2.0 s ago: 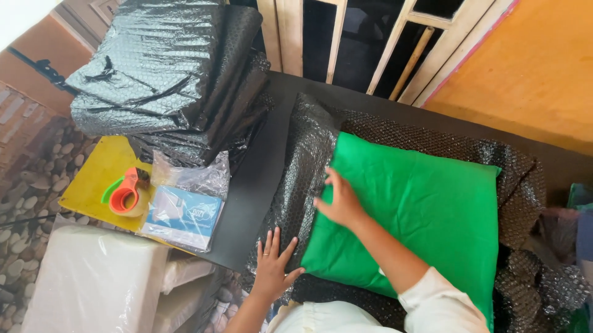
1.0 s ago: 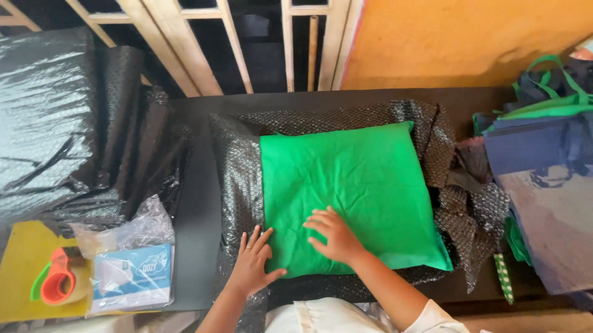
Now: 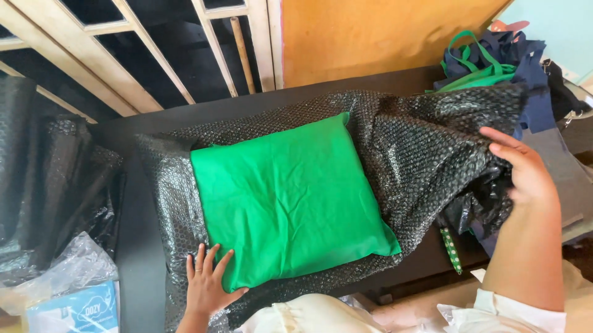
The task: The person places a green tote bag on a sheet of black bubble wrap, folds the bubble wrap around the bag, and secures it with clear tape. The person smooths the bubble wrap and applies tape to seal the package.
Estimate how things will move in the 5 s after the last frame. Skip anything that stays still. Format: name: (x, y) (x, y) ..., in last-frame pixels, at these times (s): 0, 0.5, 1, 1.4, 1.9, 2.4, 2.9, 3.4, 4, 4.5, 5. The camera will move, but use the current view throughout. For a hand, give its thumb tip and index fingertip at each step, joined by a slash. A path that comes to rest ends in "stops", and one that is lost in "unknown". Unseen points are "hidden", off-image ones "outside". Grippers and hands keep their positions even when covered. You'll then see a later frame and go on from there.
black bubble wrap sheet: (352, 190) (293, 194) (267, 209) (265, 207) (257, 205) (254, 208) (250, 215) (254, 210) (252, 210) (259, 210) (267, 203)
left hand: (247, 289)/(231, 252) (224, 255)/(224, 240) (235, 246)/(216, 233) (209, 243)/(201, 230) (194, 226)/(201, 232) (216, 236)/(212, 240) (202, 231)/(197, 239) (191, 234)/(187, 230) (211, 243)/(195, 230) (205, 239)/(194, 232) (209, 243)/(193, 231)
right hand: (489, 148)/(482, 131) (272, 270)/(259, 262) (305, 242)/(304, 218) (249, 244)/(236, 228) (212, 285)/(200, 262) (218, 306)/(236, 247) (239, 319)/(233, 308) (209, 326)/(208, 318) (337, 244)/(342, 233) (389, 257)/(393, 253) (372, 192)/(372, 180)

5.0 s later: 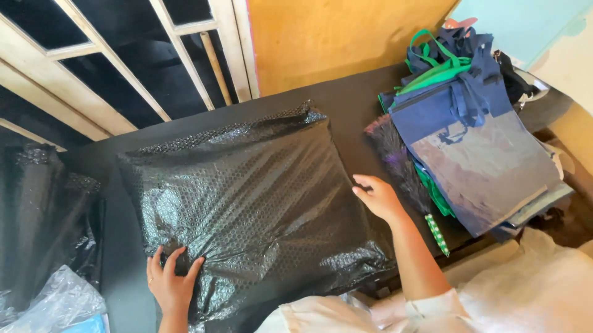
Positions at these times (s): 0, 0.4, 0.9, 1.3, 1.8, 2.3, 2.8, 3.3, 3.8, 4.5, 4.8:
black bubble wrap sheet: (255, 213) (251, 209) (249, 193) (251, 202) (257, 207) (257, 230) (257, 233) (254, 220) (253, 213) (256, 213) (255, 221)
left hand: (199, 261)/(181, 251) (199, 259)/(174, 249) (203, 257)/(175, 249) (199, 259)/(175, 249) (195, 256)/(161, 249) (200, 273)/(164, 252) (213, 324)/(205, 288) (202, 295)/(203, 273) (204, 290)/(178, 286) (187, 289)/(178, 293) (185, 294)/(173, 284)
right hand: (356, 189)/(354, 178) (321, 109)/(314, 97) (307, 87)/(313, 95) (321, 94)/(323, 90) (345, 203)/(355, 185) (335, 288)/(341, 232) (326, 277)/(321, 251) (319, 259)/(322, 235) (362, 272)/(381, 244) (390, 265)/(386, 260) (371, 277)/(370, 277)

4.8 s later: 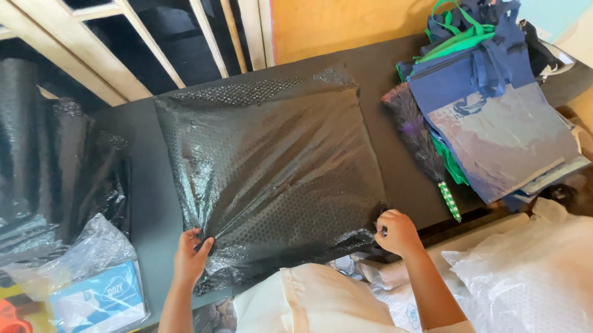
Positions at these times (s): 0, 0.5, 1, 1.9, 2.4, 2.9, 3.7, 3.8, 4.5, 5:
black bubble wrap sheet: (273, 176) (284, 174) (286, 169) (284, 164) (289, 162) (290, 162) (288, 157) (287, 159) stops
left hand: (209, 240)/(197, 232) (207, 221)/(195, 203) (203, 195)/(208, 198) (203, 195)/(183, 186) (208, 188)/(198, 185) (208, 175)/(201, 178) (187, 179)/(189, 167) (194, 182)/(194, 161) (190, 164)/(198, 163) (199, 179)/(185, 177)
right hand: (382, 231)/(382, 231) (238, 203)/(232, 181) (234, 197)/(225, 187) (217, 187)/(206, 175) (212, 176)/(194, 159) (203, 168)/(198, 165) (204, 159)/(199, 157) (209, 152)/(205, 150) (200, 166)/(196, 165) (203, 176)/(188, 157)

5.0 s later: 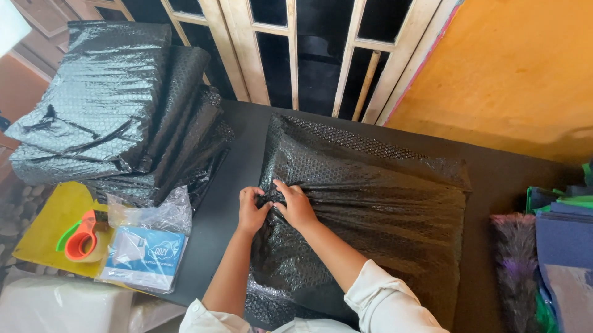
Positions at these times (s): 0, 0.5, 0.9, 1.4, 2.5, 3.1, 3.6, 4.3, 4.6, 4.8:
black bubble wrap sheet: (359, 231) (360, 231) (347, 230) (341, 230) (340, 237) stops
orange tape dispenser with tape roll: (83, 240) (83, 240) (83, 240) (72, 237) (108, 279) (241, 332) (270, 330) (278, 323) (279, 311) (287, 292)
left hand: (272, 203)/(262, 195) (268, 204)/(260, 196) (211, 218)/(209, 214) (93, 254)/(64, 241) (107, 317)/(111, 286) outside outside/(250, 332) outside outside/(272, 332) (267, 322)/(266, 319)
right hand: (277, 204)/(275, 182) (267, 228)/(274, 196) (261, 229)/(268, 195) (258, 228)/(265, 192) (293, 261)/(286, 263) (289, 302)/(280, 283) (297, 318)/(295, 303) (303, 303)/(303, 309) (300, 307)/(302, 311) (312, 296)/(314, 300)

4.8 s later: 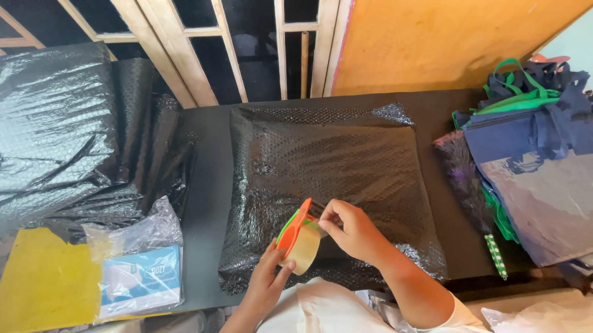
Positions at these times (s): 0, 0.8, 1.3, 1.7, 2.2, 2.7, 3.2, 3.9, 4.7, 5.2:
orange tape dispenser with tape roll: (300, 237) (302, 233) (295, 237) (298, 220) (301, 213) (307, 231) (301, 229) (286, 257) (237, 257) (193, 237)
strip of clear tape: hidden (324, 216) (356, 206) (342, 204) (319, 201) (304, 201) (289, 202) (323, 217) (286, 227) (302, 220)
left hand: (292, 263)/(290, 265) (294, 243)/(278, 253) (279, 246)/(268, 259) (275, 235)/(279, 247) (281, 231)/(290, 231) (321, 253)/(298, 238) (296, 239)/(298, 238) (269, 275)/(267, 274) (202, 279)/(213, 266) (180, 253)/(184, 263)
right hand: (323, 223)/(326, 224) (331, 207)/(335, 209) (372, 183)/(378, 185) (340, 221)/(345, 223) (324, 195)/(329, 197) (290, 203)/(293, 207) (291, 196)/(294, 201) (328, 198)/(333, 201) (295, 226)/(300, 229) (315, 214)/(315, 210)

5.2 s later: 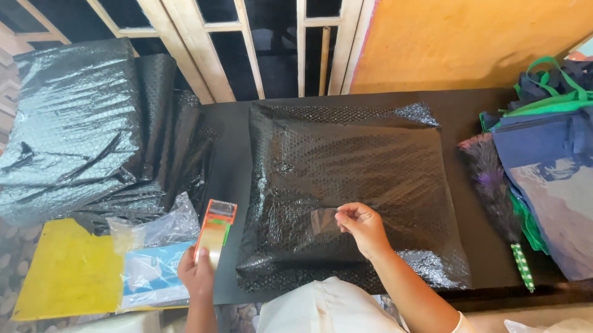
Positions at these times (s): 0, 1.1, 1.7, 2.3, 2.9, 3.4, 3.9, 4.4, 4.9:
black bubble wrap sheet: (350, 192) (350, 186) (349, 187) (342, 186) (329, 184) (329, 184) (330, 185) (326, 185) (325, 183)
strip of clear tape: (324, 221) (352, 221) (342, 214) (271, 183) (265, 180) (267, 184) stops
left hand: (201, 249)/(205, 259) (287, 199)/(270, 196) (274, 198)/(268, 203) (274, 200)/(267, 205) (274, 201)/(267, 205) (274, 200)/(267, 205) (274, 201)/(268, 205) (273, 202)/(267, 206) (262, 187)/(261, 190)
right hand: (337, 216)/(338, 212) (364, 217)/(366, 212) (352, 213)/(355, 207) (278, 183)/(283, 178) (273, 179)/(277, 173) (275, 184)/(278, 179) (274, 189)/(283, 178) (270, 202)/(274, 182) (272, 210)/(274, 183)

